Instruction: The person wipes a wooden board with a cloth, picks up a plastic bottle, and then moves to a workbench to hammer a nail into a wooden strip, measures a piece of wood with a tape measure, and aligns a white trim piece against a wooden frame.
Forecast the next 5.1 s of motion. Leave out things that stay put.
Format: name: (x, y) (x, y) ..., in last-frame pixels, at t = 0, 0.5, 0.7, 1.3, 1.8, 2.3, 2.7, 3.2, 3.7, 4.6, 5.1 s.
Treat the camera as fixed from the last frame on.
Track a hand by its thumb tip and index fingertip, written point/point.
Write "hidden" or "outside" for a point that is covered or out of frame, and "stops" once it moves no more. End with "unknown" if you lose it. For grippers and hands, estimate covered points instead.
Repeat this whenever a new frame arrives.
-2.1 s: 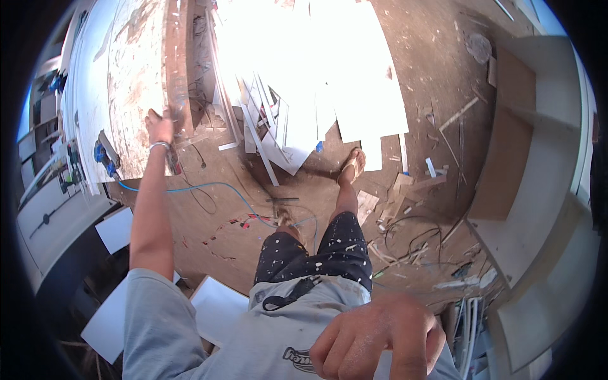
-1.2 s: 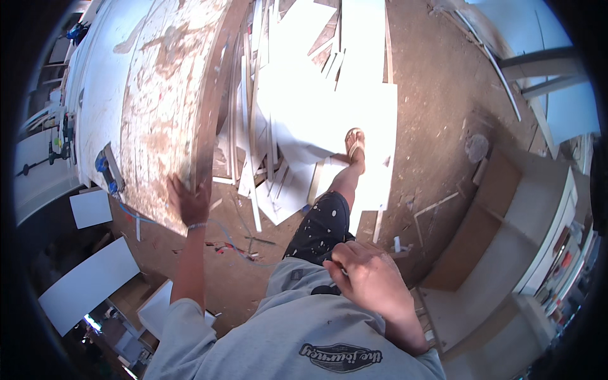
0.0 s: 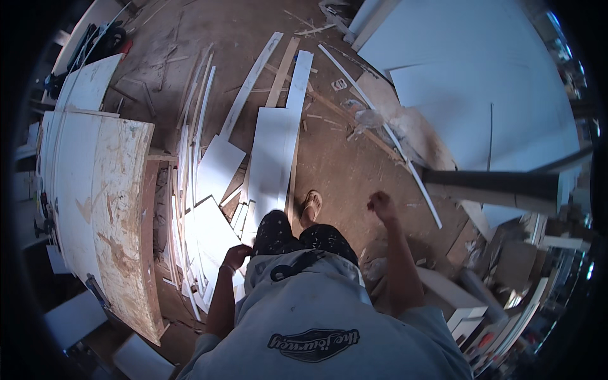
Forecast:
left hand: (247, 253)/(250, 252) (254, 175)/(257, 177) (291, 98)/(293, 100) (287, 51)/(291, 53) (283, 43)/(285, 44) (197, 5)/(197, 6) (217, 22)/(220, 22) outside outside outside (303, 2)/(301, 4)
right hand: (371, 197)/(370, 200) (374, 121)/(374, 126) (370, 98)/(372, 103) (351, 1)/(349, 4) (313, 8)/(317, 11) outside outside outside outside (245, 4)/(245, 8) (224, 29)/(227, 26)

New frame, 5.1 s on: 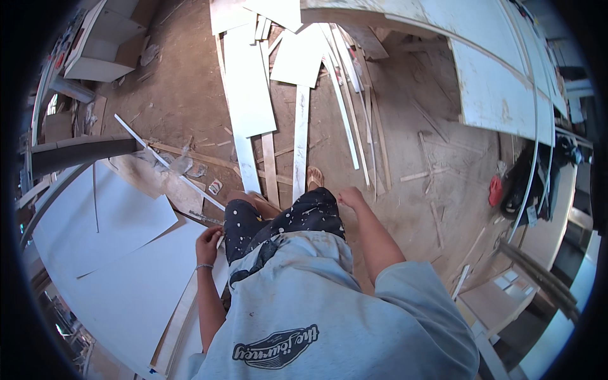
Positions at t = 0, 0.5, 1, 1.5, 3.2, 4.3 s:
left hand: (217, 234)/(220, 231) (177, 198)/(179, 197) (116, 93)/(116, 91) (130, 44)/(131, 42) outside outside
right hand: (337, 192)/(339, 198) (281, 143)/(283, 146) (200, 65)/(202, 71) outside/(204, 1) outside outside

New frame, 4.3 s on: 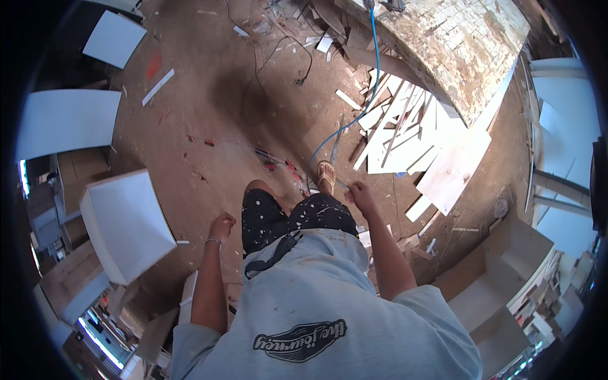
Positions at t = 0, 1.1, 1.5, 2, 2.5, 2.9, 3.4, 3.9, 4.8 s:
left hand: (231, 224)/(234, 224) (168, 164)/(169, 166) (181, 92)/(184, 93) (223, 50)/(226, 50) (225, 15)/(226, 15) (245, 10)/(246, 10) (243, 10)/(245, 10) (293, 37)/(291, 43) (295, 54)/(296, 54)
right hand: (348, 187)/(346, 189) (261, 93)/(267, 96) (249, 51)/(254, 55) (248, 64)/(266, 60) (280, 41)/(286, 41) (273, 37)/(282, 37) (267, 42)/(273, 43) (251, 60)/(254, 61) (318, 109)/(317, 108)

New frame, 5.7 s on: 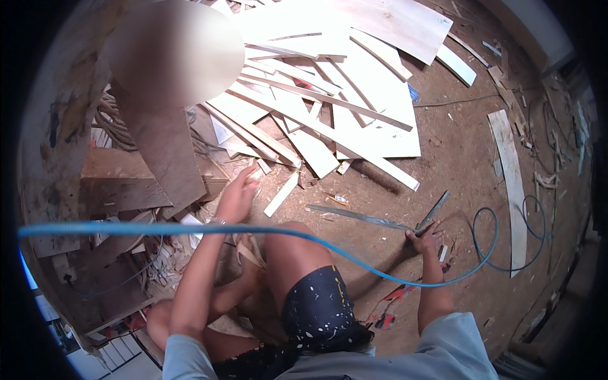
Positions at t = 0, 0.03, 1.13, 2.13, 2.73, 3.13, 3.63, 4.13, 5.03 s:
long pale wooden strip: (323, 130) (323, 130) (269, 165) (288, 162) (288, 162) (288, 162) (299, 170) (233, 157) (239, 20)
pinkish-tan wooden strip: (255, 128) (255, 128) (255, 128) (228, 135) (238, 150) (261, 118) (259, 134) stops
left hand: (254, 183)/(253, 168) (266, 178)/(265, 162) (308, 218)/(315, 210) (259, 188)/(260, 189) (278, 195)/(269, 190) (309, 129)/(311, 139) (321, 189)/(318, 173) (293, 217)/(288, 218) (279, 308)/(284, 317)
right hand: (407, 233)/(440, 221) (407, 234)/(440, 222) (407, 236)/(440, 223) (408, 237)/(440, 224) (407, 237)/(440, 223) (409, 237)/(442, 223) (409, 236)/(441, 222) (405, 235)/(439, 224) (357, 274)/(358, 277)

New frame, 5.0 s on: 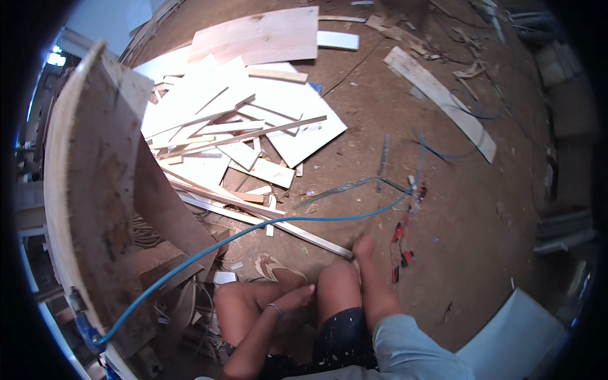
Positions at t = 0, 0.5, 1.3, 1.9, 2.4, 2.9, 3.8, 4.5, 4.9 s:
left hand: (313, 285)/(322, 290) (346, 350)/(342, 293) (287, 123)/(291, 108) outside/(269, 17) outside outside outside outside (152, 1)/(151, 8)
right hand: (361, 236)/(364, 238) (457, 352)/(448, 356) (551, 120)/(544, 135) (495, 86)/(491, 98) outside outside outside outside outside

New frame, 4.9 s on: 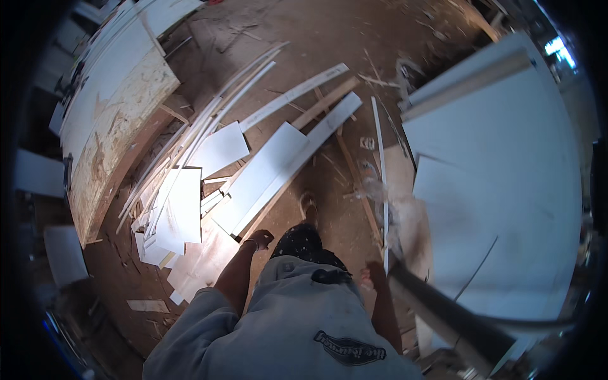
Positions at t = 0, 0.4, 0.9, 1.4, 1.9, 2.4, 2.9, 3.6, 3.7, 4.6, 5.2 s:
left hand: (270, 248)/(273, 239) (269, 139)/(273, 138) (319, 169)/(318, 177) (350, 113)/(349, 121) (352, 174)/(354, 180) (358, 195)/(361, 200) (358, 177)/(360, 183) (352, 181)/(355, 186) (350, 177)/(353, 182) (317, 280)/(318, 277) (276, 339)/(279, 336)
right hand: (370, 265)/(366, 264) (395, 188)/(392, 191) (375, 125)/(376, 126) (362, 122)/(359, 119) (359, 124)/(355, 114) (364, 133)/(353, 117) (361, 124)/(348, 113) (362, 130)/(351, 120) (364, 133)/(353, 124) (298, 179)/(291, 175) (235, 267)/(235, 259)

